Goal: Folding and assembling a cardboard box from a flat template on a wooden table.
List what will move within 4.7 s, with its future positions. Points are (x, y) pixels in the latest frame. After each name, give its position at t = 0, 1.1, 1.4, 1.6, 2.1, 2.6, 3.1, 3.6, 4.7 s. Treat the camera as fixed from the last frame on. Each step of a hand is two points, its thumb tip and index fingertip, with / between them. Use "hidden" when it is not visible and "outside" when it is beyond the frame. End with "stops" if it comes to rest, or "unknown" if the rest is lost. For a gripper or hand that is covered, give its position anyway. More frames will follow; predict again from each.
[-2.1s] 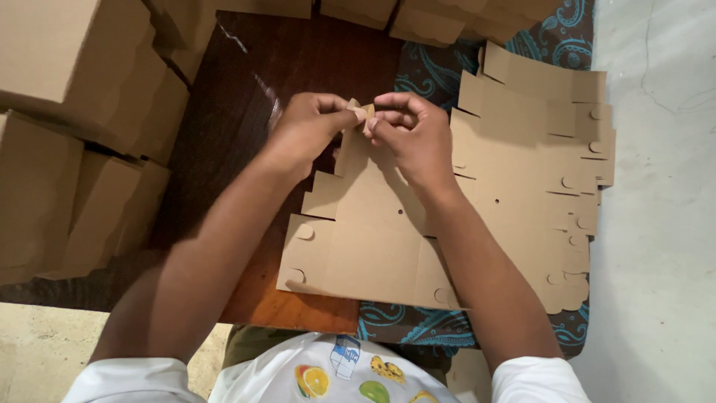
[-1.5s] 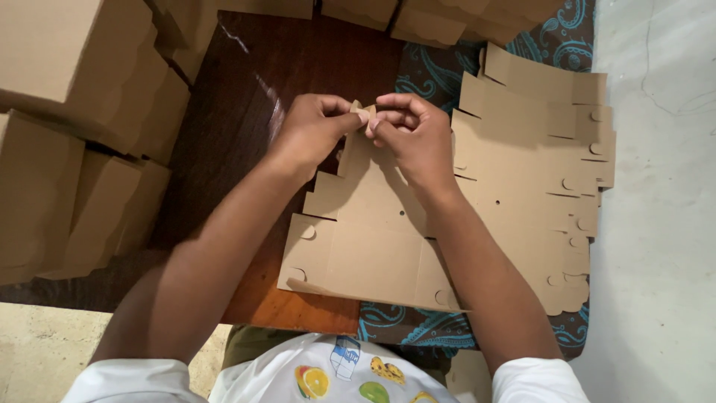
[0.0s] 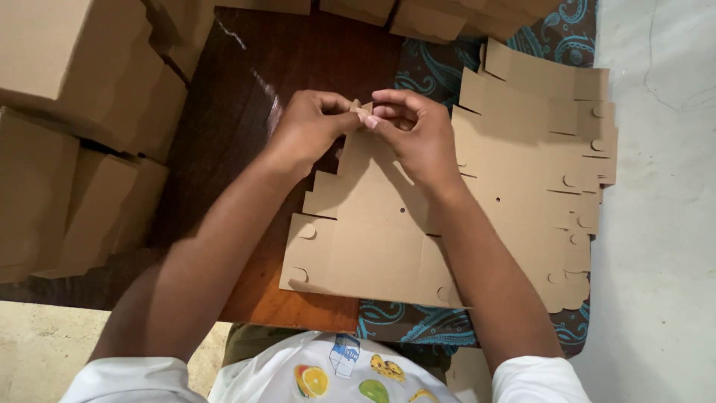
brown cardboard box template: (380, 210) (384, 206) (383, 207) (384, 207) (383, 208) (382, 210) (374, 210) (368, 216) (366, 196)
left hand: (360, 117)/(360, 118) (355, 113)/(362, 109) (359, 116)/(366, 112) (359, 110)/(367, 105) (364, 114)/(370, 106) (359, 115)/(364, 112) (359, 116)/(353, 128) (349, 124)/(340, 133) (392, 184)/(396, 185)
right hand: (368, 121)/(376, 91) (371, 117)/(377, 94) (367, 121)/(370, 98) (366, 120)/(372, 96) (370, 124)/(369, 99) (379, 144)/(365, 113) (482, 94)/(467, 63) (493, 89)/(476, 65) (442, 190)/(437, 149)

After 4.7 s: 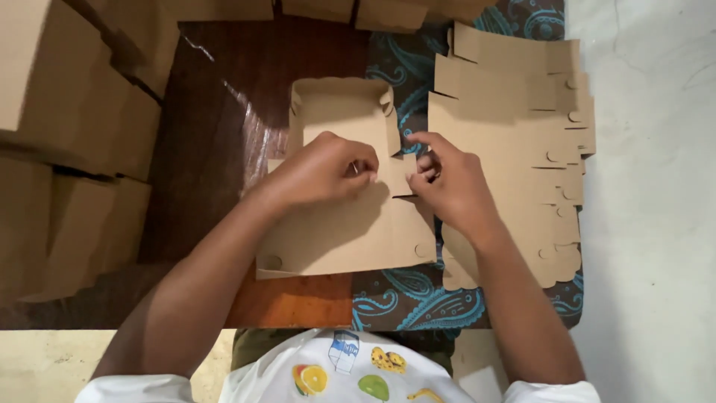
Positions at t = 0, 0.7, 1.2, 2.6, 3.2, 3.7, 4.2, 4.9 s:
brown cardboard box template: (345, 193) (345, 185) (344, 185) (342, 181) (342, 188) (341, 171) (338, 182) (337, 171)
left hand: (367, 178)/(372, 179) (383, 162)/(385, 170) (379, 165)/(388, 160) (396, 168)/(391, 172) (399, 169)/(395, 171) (406, 167)/(404, 156) (398, 175)/(382, 174) (396, 169)/(401, 162)
right hand: (419, 179)/(410, 139) (419, 178)/(404, 163) (427, 195)/(416, 175) (412, 168)/(420, 151) (411, 165)/(420, 150) (418, 167)/(421, 143) (414, 165)/(422, 154) (407, 164)/(409, 159)

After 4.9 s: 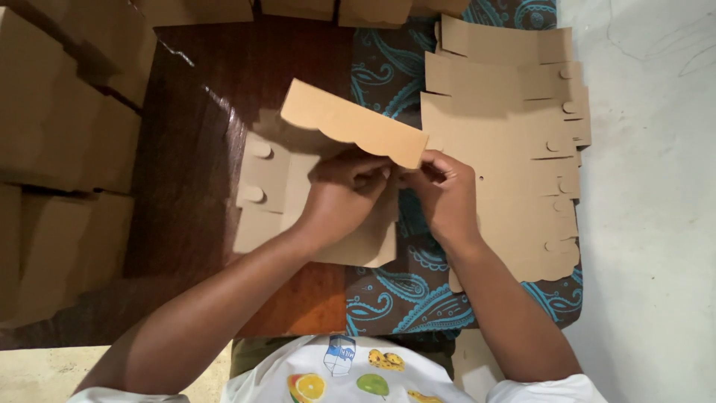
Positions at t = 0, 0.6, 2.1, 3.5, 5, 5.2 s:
brown cardboard box template: (324, 174) (367, 166) (366, 175) (382, 160) (398, 153) (401, 154)
left hand: (385, 170)/(390, 162) (358, 217)/(381, 219) (296, 133)/(304, 105) (321, 135)/(331, 124) (326, 132)/(320, 112) (332, 138)/(325, 113)
right hand: (397, 164)/(398, 159) (431, 157)/(438, 126) (438, 158)/(435, 135) (351, 194)/(338, 152) (364, 142)/(373, 133) (364, 144)/(376, 117)

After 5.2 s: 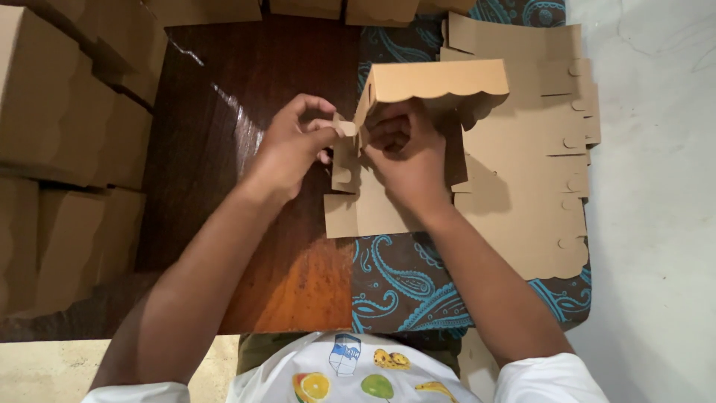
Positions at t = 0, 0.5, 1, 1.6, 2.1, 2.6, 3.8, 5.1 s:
left hand: (338, 135)/(332, 111) (344, 132)/(338, 111) (348, 133)/(338, 116) (349, 133)/(339, 118) (350, 132)/(340, 119) (348, 120)/(344, 113) (354, 127)/(356, 124) (355, 127)/(354, 119)
right hand: (370, 141)/(382, 115) (367, 138)/(361, 121) (364, 138)/(373, 116) (367, 134)/(368, 119) (365, 138)/(362, 124) (358, 143)/(360, 118) (356, 140)/(361, 115) (361, 135)/(358, 114)

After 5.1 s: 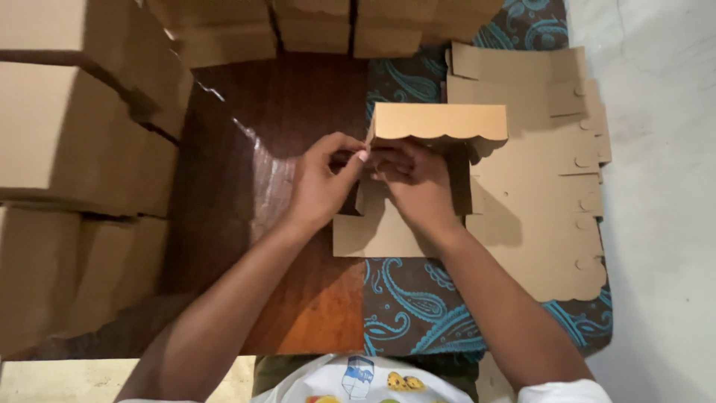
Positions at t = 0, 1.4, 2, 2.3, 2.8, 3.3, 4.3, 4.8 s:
brown cardboard box template: (416, 179) (401, 166) (391, 155) (372, 135) (366, 129) (362, 127) (355, 140) (347, 117)
left hand: (364, 155)/(363, 148) (348, 145)/(350, 139) (338, 151)/(338, 128) (318, 132)/(312, 110) (391, 198)/(376, 187) (405, 218)/(380, 209) (397, 196)/(387, 196) (393, 181)/(394, 169)
right hand: (369, 164)/(367, 143) (357, 180)/(360, 123) (364, 164)/(364, 141) (420, 157)/(415, 138) (421, 166)/(411, 142) (414, 172)/(400, 168) (411, 162)/(408, 159) (405, 182)/(401, 164)

